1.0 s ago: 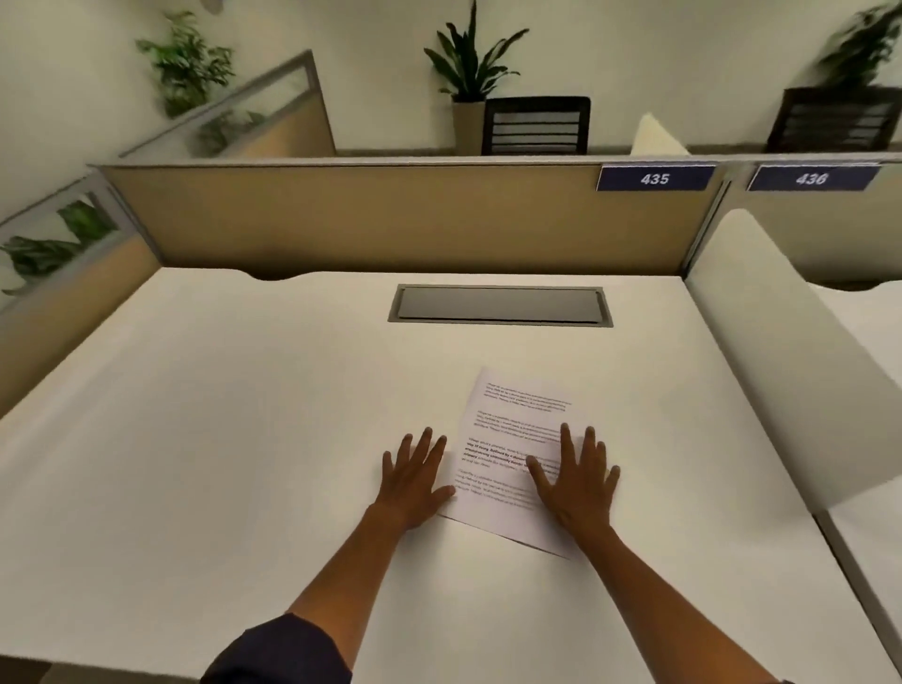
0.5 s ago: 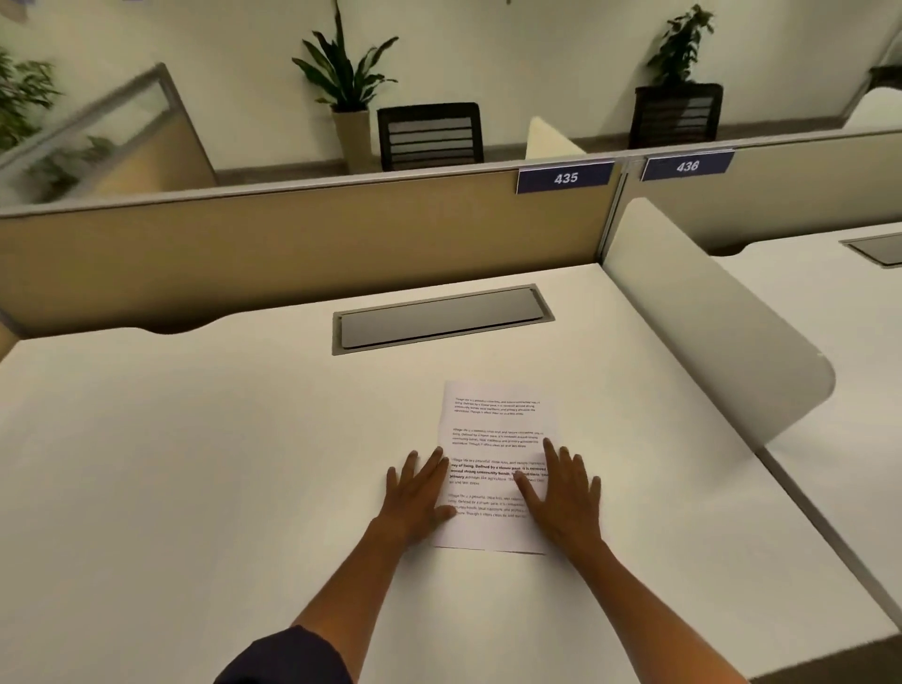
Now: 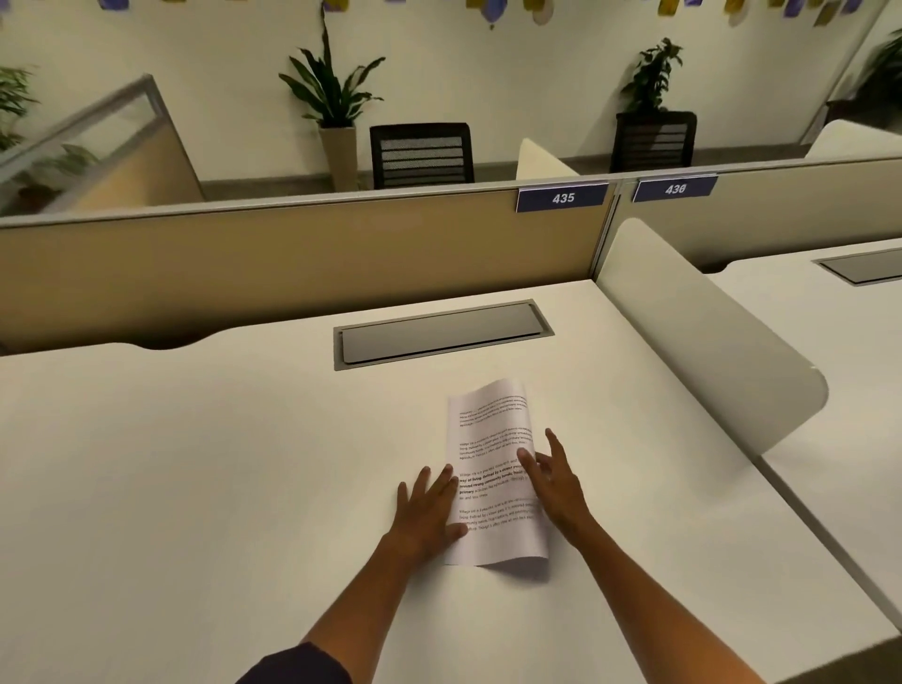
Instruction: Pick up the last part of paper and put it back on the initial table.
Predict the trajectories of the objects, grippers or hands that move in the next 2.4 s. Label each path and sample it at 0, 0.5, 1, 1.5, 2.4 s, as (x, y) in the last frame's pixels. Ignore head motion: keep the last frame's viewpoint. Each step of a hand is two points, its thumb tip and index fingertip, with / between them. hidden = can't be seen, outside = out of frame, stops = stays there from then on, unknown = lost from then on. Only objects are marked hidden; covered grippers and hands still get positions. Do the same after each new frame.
white printed paper sheet: (495, 471) (507, 485) (455, 464) (366, 485) (354, 496)
left hand: (466, 523)/(452, 473) (458, 517)/(444, 467) (397, 482)/(367, 449) (303, 509)/(289, 484) (323, 555)/(302, 498)
right hand: (519, 449)/(547, 428) (548, 480)/(563, 469) (499, 451)/(504, 443) (416, 458)/(423, 443) (401, 532)/(416, 489)

